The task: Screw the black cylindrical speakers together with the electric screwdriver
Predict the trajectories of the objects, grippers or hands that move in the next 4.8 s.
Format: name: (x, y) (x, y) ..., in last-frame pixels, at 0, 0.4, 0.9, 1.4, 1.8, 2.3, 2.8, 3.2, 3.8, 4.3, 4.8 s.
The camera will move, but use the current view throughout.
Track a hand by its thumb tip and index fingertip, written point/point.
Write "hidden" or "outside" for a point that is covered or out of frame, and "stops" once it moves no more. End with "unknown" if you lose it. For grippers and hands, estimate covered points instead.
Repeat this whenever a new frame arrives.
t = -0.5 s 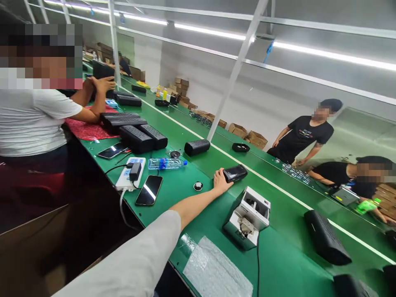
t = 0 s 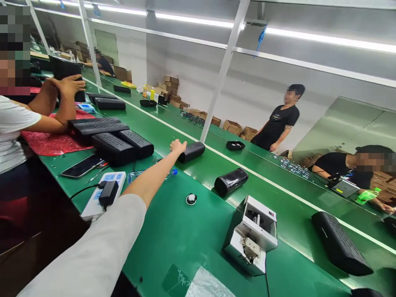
black electric screwdriver: hidden hidden outside hidden hidden hidden outside (335, 233) (343, 274) (305, 246) (257, 231)
black cylindrical speaker: (231, 181) (231, 181) (231, 181) (231, 181) (231, 181) (249, 182) (259, 196) stops
black cylindrical speaker: (192, 152) (197, 155) (224, 233) outside outside outside outside outside outside outside outside
left hand: (192, 145)/(187, 142) (194, 154)/(191, 154) (193, 245)/(191, 197) outside outside/(217, 272) (249, 192)/(247, 182) (222, 228)/(223, 206) outside/(220, 264) outside/(220, 265) outside/(219, 267) outside/(215, 275)

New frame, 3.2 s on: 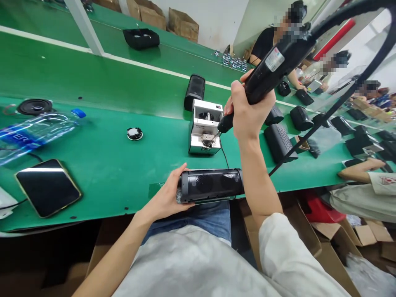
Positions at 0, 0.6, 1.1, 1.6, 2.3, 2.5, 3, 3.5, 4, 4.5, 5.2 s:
black electric screwdriver: (263, 78) (267, 97) (236, 81) (198, 115) (287, 73) (264, 75) (258, 72) (275, 91) (237, 107) (233, 123) (274, 77)
left hand: (192, 201)/(186, 163) (195, 203)/(187, 164) (193, 203)/(187, 165) (190, 197)/(187, 170) stops
right hand: (237, 77)/(239, 83) (234, 72)/(244, 82) (182, 100)/(195, 97) (152, 136)/(181, 134) (245, 68)/(256, 84) (232, 72)/(236, 84) (232, 71)/(232, 81) (239, 83)/(250, 90) (199, 115)/(212, 115) (197, 130)/(209, 132) (242, 68)/(249, 85)

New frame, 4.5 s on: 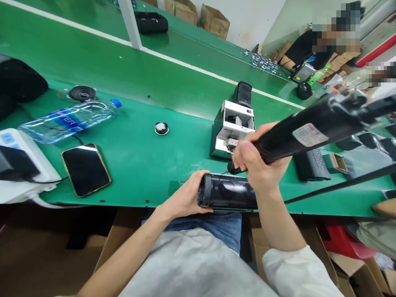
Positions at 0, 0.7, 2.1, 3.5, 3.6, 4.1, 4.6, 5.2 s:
black electric screwdriver: (291, 139) (368, 89) (395, 133) outside (358, 83) (323, 79) outside (359, 158)
black cylindrical speaker: (229, 193) (232, 193) (228, 192) (231, 193) (231, 193) (230, 193) (228, 193) (221, 191)
left hand: (211, 209)/(211, 174) (210, 206)/(210, 171) (209, 203)/(207, 173) (209, 205)/(208, 172) (209, 205)/(208, 172) (209, 205)/(208, 170) (210, 205)/(207, 171) (209, 200)/(206, 169)
right hand: (241, 140)/(254, 143) (327, 76)/(316, 95) (317, 134)/(331, 134) (340, 87)/(345, 100) (311, 76)/(305, 93) (288, 76)/(281, 87) (381, 125)/outside (316, 149)/(318, 156)

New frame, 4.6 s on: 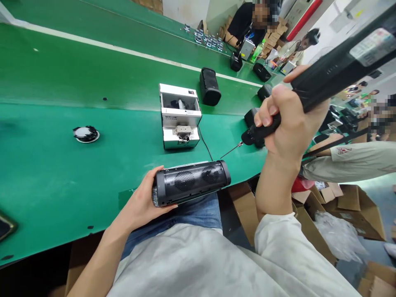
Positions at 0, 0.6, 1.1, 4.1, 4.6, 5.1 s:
black electric screwdriver: (319, 87) (275, 117) (272, 118) hidden (221, 38) (318, 101)
right hand: (269, 79)/(286, 82) (242, 117)/(249, 124) (243, 117)/(249, 124) unknown

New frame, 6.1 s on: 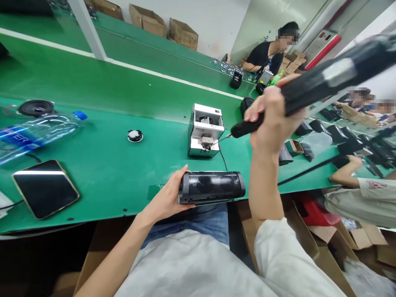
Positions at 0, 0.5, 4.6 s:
black electric screwdriver: (300, 92) (260, 87) (315, 151)
left hand: (191, 202)/(186, 165) (192, 203)/(187, 165) (186, 194)/(199, 172)
right hand: (271, 82)/(281, 88) (234, 82)/(239, 92) (281, 145)/(272, 138)

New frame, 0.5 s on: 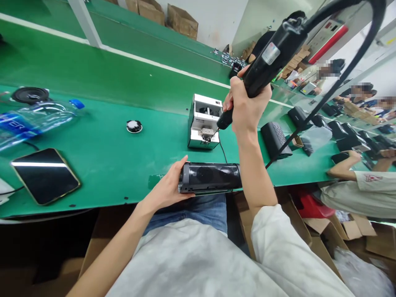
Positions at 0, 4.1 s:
black electric screwdriver: (261, 72) (314, 136)
left hand: (192, 193)/(186, 156) (186, 185)/(198, 164)
right hand: (235, 67)/(240, 79) (281, 128)/(272, 124)

